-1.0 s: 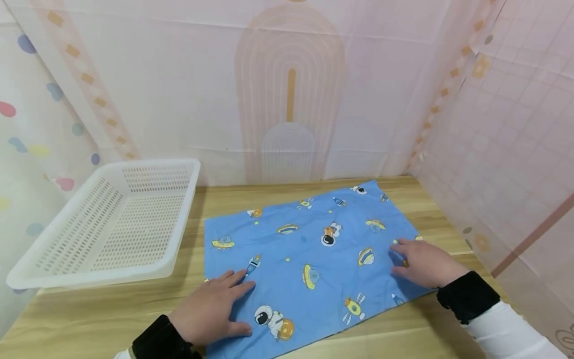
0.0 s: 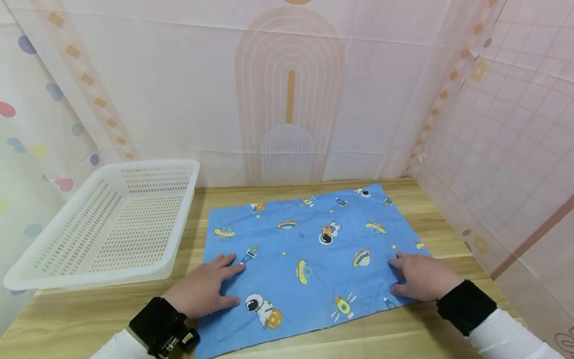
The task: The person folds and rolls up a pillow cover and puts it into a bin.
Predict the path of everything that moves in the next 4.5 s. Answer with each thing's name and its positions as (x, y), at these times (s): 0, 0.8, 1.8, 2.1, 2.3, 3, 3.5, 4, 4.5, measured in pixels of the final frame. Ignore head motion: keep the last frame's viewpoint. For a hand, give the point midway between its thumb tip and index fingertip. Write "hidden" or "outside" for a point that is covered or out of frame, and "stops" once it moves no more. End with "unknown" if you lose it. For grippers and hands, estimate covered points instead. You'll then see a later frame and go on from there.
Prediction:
left hand: (231, 283) (238, 302) (230, 330) (225, 331) (222, 333) (205, 346) (202, 326) (202, 303) (203, 302)
right hand: (376, 276) (375, 276) (398, 292) (403, 289) (406, 287) (423, 280) (424, 274) (424, 272) (420, 267)

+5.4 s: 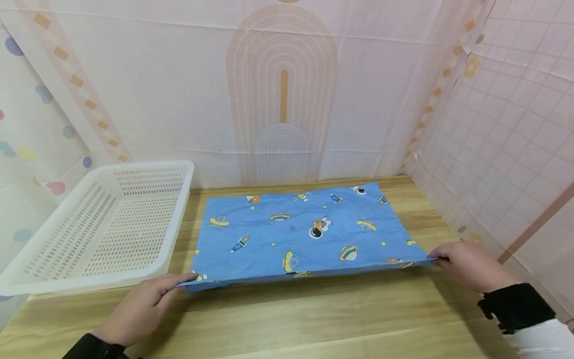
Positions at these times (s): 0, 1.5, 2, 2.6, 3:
blue space-print pillow cover: (303, 241) (309, 252) (308, 249) (308, 249) (313, 249)
left hand: (182, 280) (179, 275) (183, 254) (180, 259) (183, 241)
right hand: (416, 262) (434, 242) (425, 222) (438, 226) (431, 212)

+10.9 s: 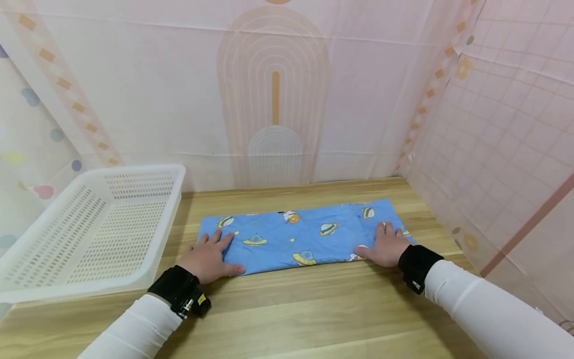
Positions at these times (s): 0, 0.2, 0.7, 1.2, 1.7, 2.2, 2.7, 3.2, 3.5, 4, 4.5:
right hand: (353, 234) (354, 235) (354, 236) (353, 230) (343, 231) (340, 228) (332, 228) (329, 223) (328, 220) (329, 218) (289, 242)

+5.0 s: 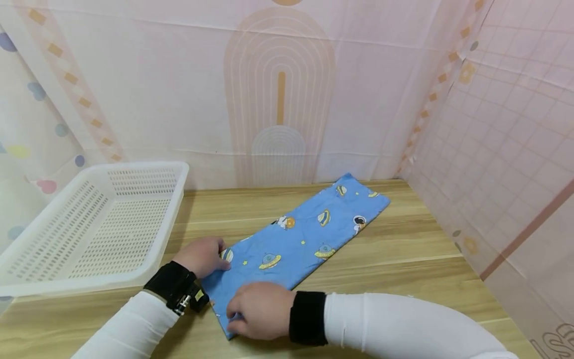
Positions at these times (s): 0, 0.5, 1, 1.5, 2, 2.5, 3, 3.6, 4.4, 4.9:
left hand: (214, 262) (214, 261) (212, 258) (216, 251) (213, 259) (216, 250) (218, 251) (216, 253) (216, 258) (219, 257)
right hand: (218, 323) (213, 339) (209, 328) (211, 319) (220, 309) (238, 296) (253, 285) (252, 287) (253, 296) (246, 305)

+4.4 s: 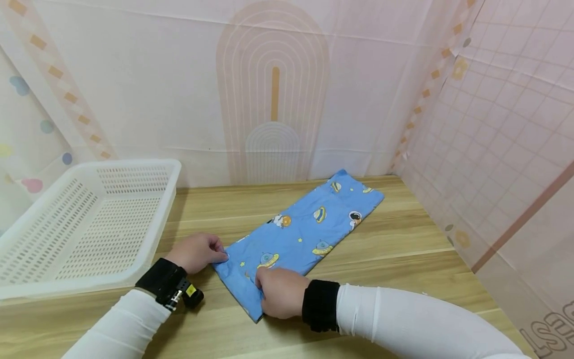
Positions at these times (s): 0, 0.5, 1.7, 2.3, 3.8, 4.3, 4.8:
left hand: (212, 257) (215, 256) (212, 260) (219, 252) stops
right hand: (250, 294) (243, 303) (244, 300) (252, 287) (261, 293) (253, 305) (258, 295)

